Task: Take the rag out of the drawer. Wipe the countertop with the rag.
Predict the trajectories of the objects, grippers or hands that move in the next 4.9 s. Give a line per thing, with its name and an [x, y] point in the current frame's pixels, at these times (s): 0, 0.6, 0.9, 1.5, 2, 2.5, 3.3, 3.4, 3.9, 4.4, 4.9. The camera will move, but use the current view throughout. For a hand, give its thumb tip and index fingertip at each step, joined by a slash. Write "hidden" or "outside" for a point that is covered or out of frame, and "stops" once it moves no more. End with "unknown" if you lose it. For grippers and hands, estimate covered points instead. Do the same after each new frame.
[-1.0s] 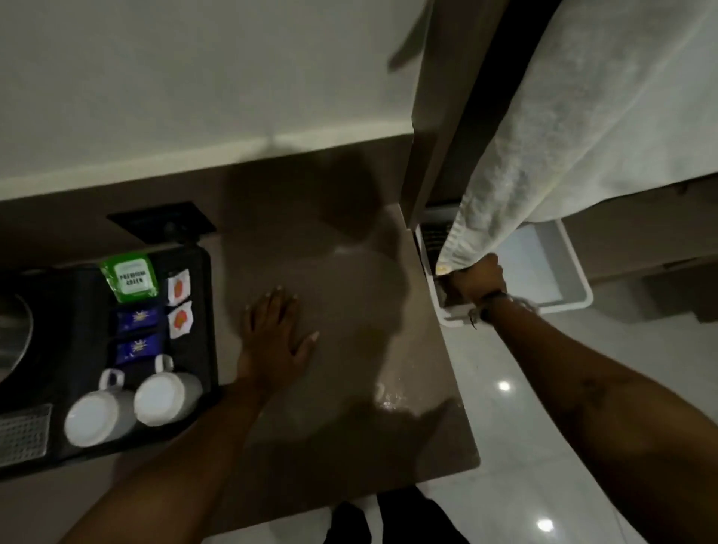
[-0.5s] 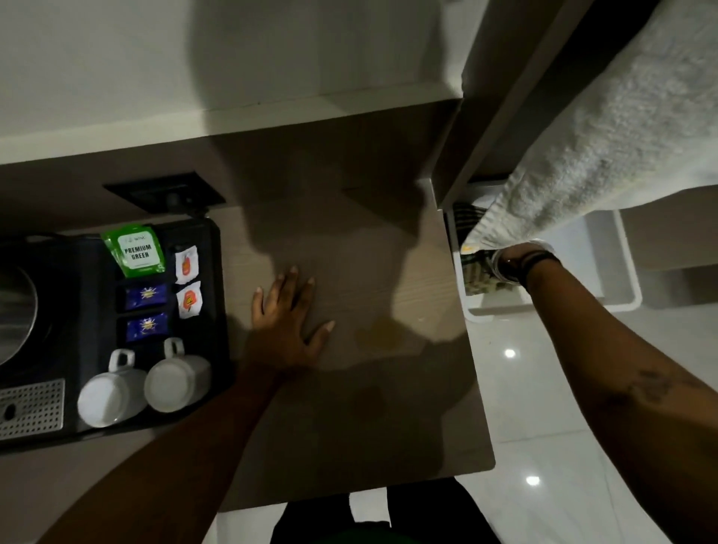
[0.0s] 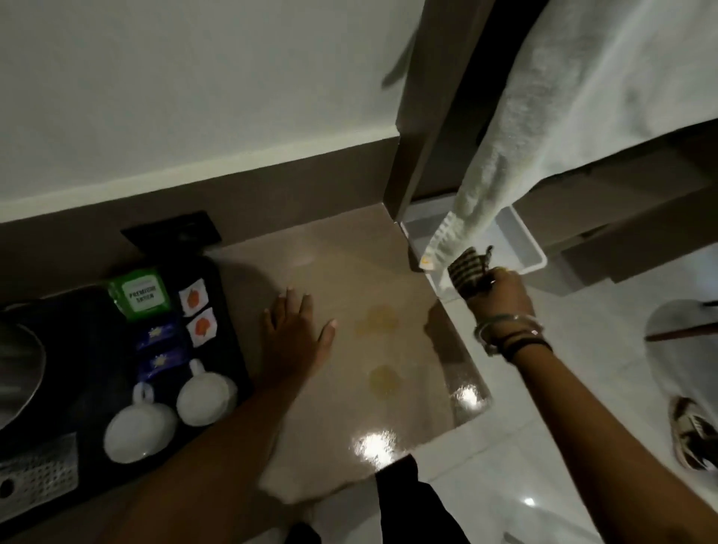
dark checked rag: [471, 274] [368, 362] [383, 379] [355, 356] [349, 346] [402, 317] [326, 247] [288, 261] [368, 297] [358, 370] [337, 397]
left hand: [329, 329]/[306, 312] [311, 476]/[315, 419] [312, 490]/[324, 433] [311, 490]/[323, 435] [310, 490]/[322, 434] [313, 489]/[324, 432] [315, 485]/[326, 431] [314, 486]/[326, 432] [314, 487]/[324, 434] [310, 490]/[323, 435] [311, 493]/[321, 440]
right hand: [465, 298]/[473, 291] [338, 394]/[364, 343] [349, 408]/[370, 359] [307, 399]/[334, 337] [326, 361]/[343, 317] [369, 325]/[396, 291] [287, 255]/[314, 228] [257, 291]/[274, 258] [333, 312]/[350, 282] [336, 403]/[349, 366] [311, 424]/[324, 382]

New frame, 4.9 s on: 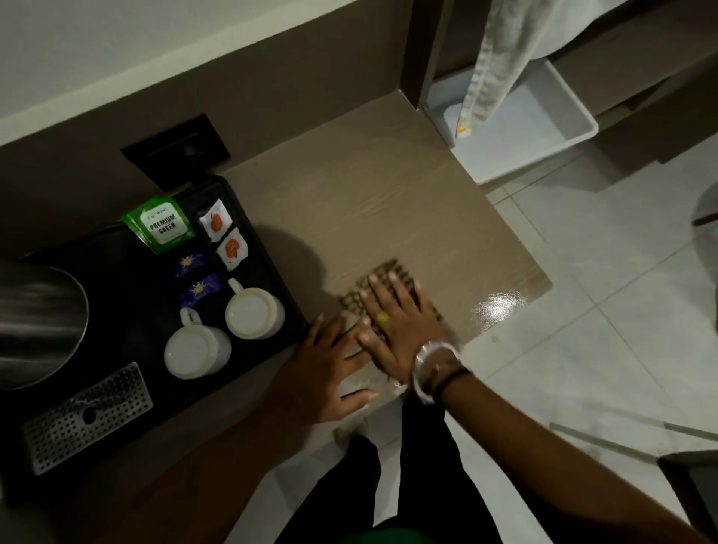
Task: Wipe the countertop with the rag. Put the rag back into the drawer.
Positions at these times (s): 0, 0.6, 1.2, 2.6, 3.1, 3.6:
dark checked rag: [385, 301] [396, 274] [307, 190] [519, 219] [479, 121] [459, 139]
left hand: [373, 392]/[373, 345] [373, 393]/[376, 343] [375, 388]/[378, 340] [410, 295]/[393, 274] [433, 217]/[402, 190] [436, 213]/[403, 189]
right hand: [363, 328]/[368, 289] [376, 304]/[378, 264] [287, 209]/[285, 180] [532, 215]/[526, 206] [479, 112]/[465, 112] [493, 126]/[497, 118]

